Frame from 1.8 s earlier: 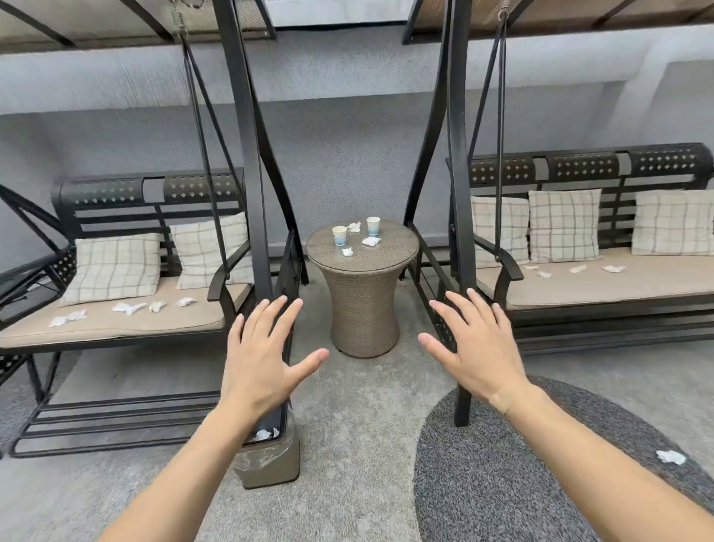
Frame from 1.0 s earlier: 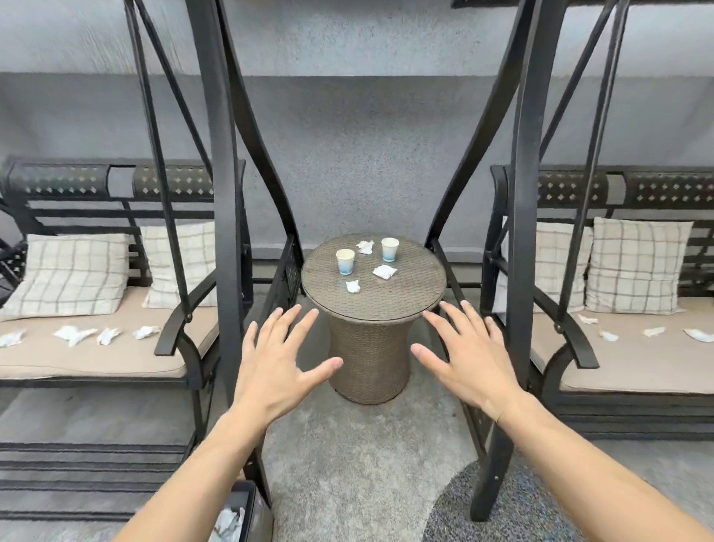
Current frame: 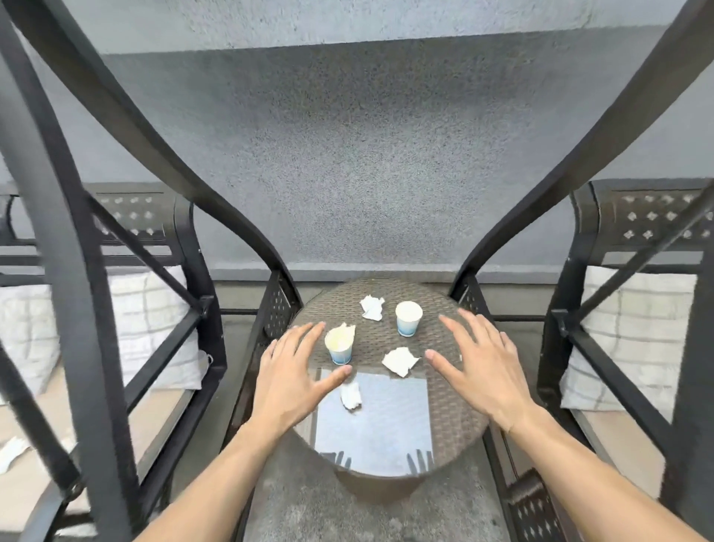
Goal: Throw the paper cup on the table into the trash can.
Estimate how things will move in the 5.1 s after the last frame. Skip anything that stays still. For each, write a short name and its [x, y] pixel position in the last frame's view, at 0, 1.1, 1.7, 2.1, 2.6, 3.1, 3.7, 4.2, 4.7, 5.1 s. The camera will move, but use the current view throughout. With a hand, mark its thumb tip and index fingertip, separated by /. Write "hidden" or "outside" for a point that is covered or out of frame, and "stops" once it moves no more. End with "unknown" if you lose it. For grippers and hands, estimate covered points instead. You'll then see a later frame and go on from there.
paper cup with tissue inside: [339, 345] [341, 341] [339, 336] [323, 315] [249, 378] outside outside outside outside outside
empty blue and white paper cup: [408, 318] [407, 314] [402, 309] [381, 295] [298, 341] outside outside outside outside outside
left hand: [348, 366]/[321, 319] [354, 346]/[331, 320] [351, 339]/[332, 320] [336, 323]/[314, 301] [273, 384]/[229, 359] outside outside outside outside outside
right hand: [432, 350]/[445, 315] [398, 325]/[415, 299] [394, 317]/[406, 292] [374, 309]/[379, 276] [300, 365]/[286, 320] outside outside outside outside outside

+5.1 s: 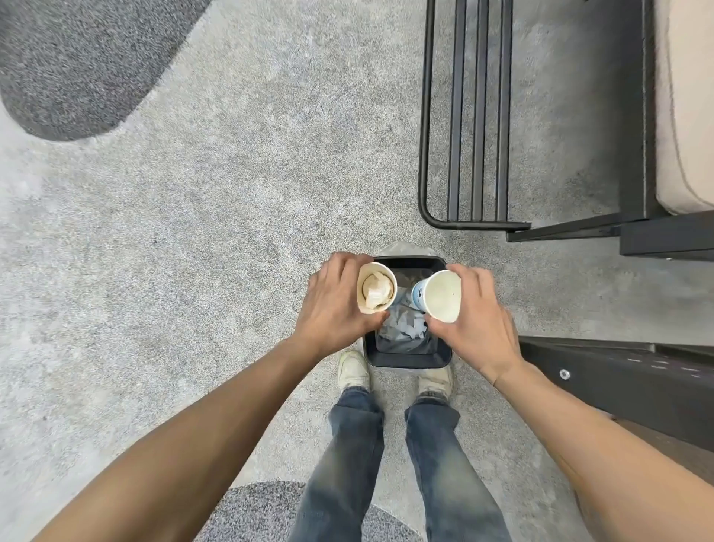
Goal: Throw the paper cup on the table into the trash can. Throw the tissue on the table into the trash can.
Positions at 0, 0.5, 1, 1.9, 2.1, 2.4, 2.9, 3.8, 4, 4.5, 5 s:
paper cup with tissue inside: [377, 288] [401, 298] [407, 294] [394, 334] [394, 334] [394, 334] hidden hidden hidden hidden hidden
empty blue and white paper cup: [438, 296] [413, 320] [401, 322] [426, 341] [426, 341] [426, 341] hidden hidden hidden hidden hidden
left hand: [387, 311]/[370, 260] [390, 307]/[401, 276] [403, 296]/[404, 273] [450, 263]/[437, 154] unknown
right hand: [425, 321]/[447, 270] [413, 336]/[421, 299] [409, 327]/[411, 305] [479, 255]/[526, 166] unknown

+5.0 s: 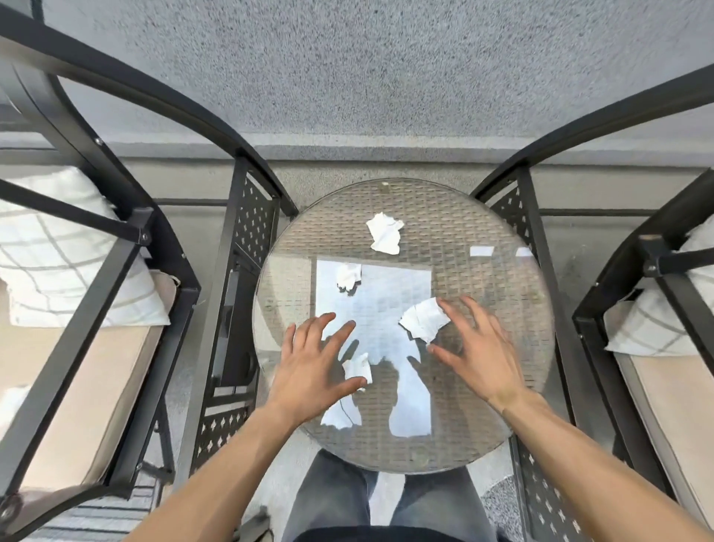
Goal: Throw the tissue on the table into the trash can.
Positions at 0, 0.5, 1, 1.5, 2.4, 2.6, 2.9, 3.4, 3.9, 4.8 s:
folded crumpled white tissue: [358, 369] [368, 367] [355, 326] hidden hidden hidden hidden hidden hidden hidden
large crumpled white tissue: [424, 320] [416, 320] [410, 306] [402, 265] [416, 276] [422, 277] [436, 279] [390, 412] outside outside
small crumpled white tissue: [348, 276] [348, 276] [348, 276] [350, 275] [345, 263] [343, 256] [327, 265] [236, 470] outside outside
jagged crumpled white tissue: [385, 234] [385, 234] [385, 234] [384, 235] [408, 247] [414, 246] [421, 244] [364, 390] outside outside
left hand: [366, 379]/[351, 323] [375, 385]/[375, 352] [357, 325]/[359, 299] [351, 287]/[345, 267] [355, 263]/[351, 258] [354, 261]/[347, 254] [337, 272]/[331, 260] [242, 466]/[234, 458] outside outside
right hand: [430, 345]/[442, 300] [417, 340]/[412, 313] [408, 308]/[402, 284] [391, 262]/[387, 214] [402, 258]/[414, 255] [407, 258]/[418, 248] [415, 259]/[424, 244] [366, 411]/[362, 394] outside outside

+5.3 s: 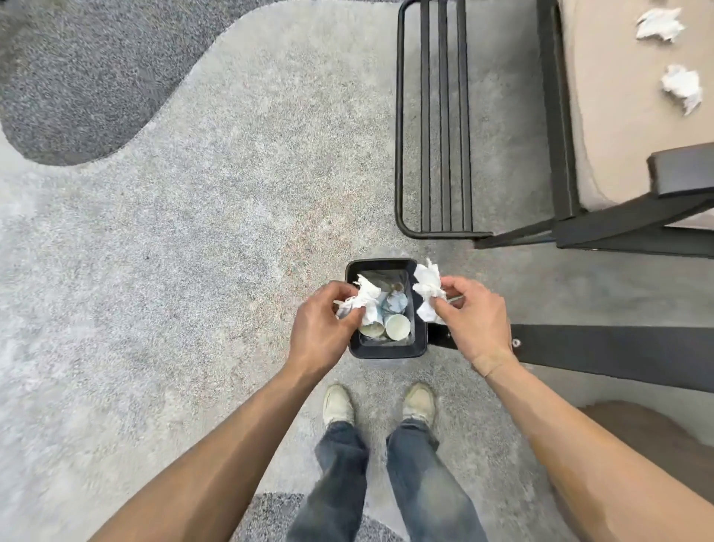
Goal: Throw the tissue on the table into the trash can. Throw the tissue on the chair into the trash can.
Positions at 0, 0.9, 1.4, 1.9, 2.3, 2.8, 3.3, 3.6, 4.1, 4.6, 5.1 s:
large crumpled white tissue: [428, 311] [390, 324] hidden hidden hidden hidden hidden hidden hidden hidden hidden
small crumpled white tissue: [363, 300] [372, 308] [372, 311] [372, 311] [372, 311] hidden hidden hidden hidden hidden hidden
jagged crumpled white tissue: [428, 283] [390, 303] [393, 306] [393, 306] [393, 306] hidden hidden hidden hidden hidden hidden
left hand: [363, 305]/[357, 293] [369, 312]/[364, 298] [365, 279]/[350, 232] unknown
right hand: [431, 298]/[433, 284] [396, 312]/[403, 301] [411, 275]/[428, 232] unknown

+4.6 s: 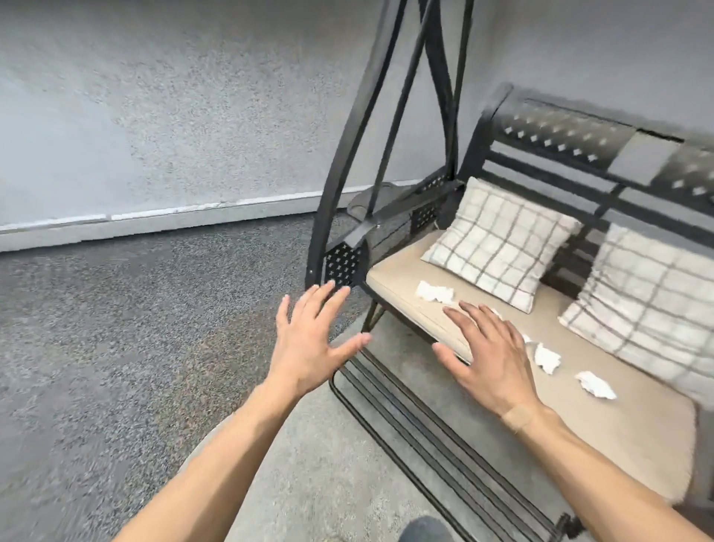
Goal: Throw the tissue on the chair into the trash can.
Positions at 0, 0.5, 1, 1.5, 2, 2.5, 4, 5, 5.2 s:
squarish white tissue: [547, 358] [547, 358] [547, 358] [547, 358] [547, 358] [547, 358] [551, 357] [558, 355] [578, 344]
balled-up white tissue: [596, 386] [596, 386] [596, 386] [596, 386] [596, 386] [596, 386] [595, 379] [593, 385] [620, 382]
left hand: [366, 334]/[345, 287] [481, 276]/[470, 240] [510, 267]/[499, 243] [462, 292]/[456, 270] [446, 304]/[441, 284] [440, 297]/[443, 295] [553, 349]/[554, 347] [548, 348]/[556, 350] [568, 339]/[578, 335]
right hand: [440, 343]/[449, 309] [543, 302]/[559, 282] [590, 307]/[606, 296] [531, 321]/[543, 318] [491, 325]/[503, 319] [482, 315]/[492, 321] [595, 380]/[604, 376] [605, 395]/[600, 381] [630, 394]/[626, 378]

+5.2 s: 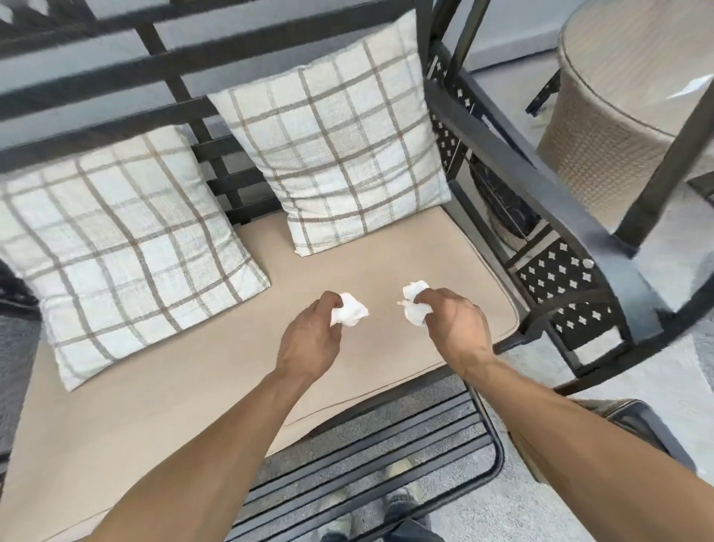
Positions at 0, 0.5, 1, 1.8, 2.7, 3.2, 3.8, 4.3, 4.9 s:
squarish white tissue: [348, 311] [378, 302] outside outside outside [655, 437] [634, 442] [639, 451] [639, 451]
balled-up white tissue: [416, 303] [524, 323] outside outside outside [683, 466] [644, 450] [646, 468] [646, 468]
left hand: [336, 322]/[337, 305] [351, 312]/[366, 292] outside outside outside [643, 442]/[644, 432] [628, 447]/[621, 434] [697, 453]/[690, 437] outside
right hand: [438, 315]/[418, 298] [554, 362]/[530, 320] outside outside outside [694, 481]/[687, 465] [638, 458]/[643, 450] outside outside

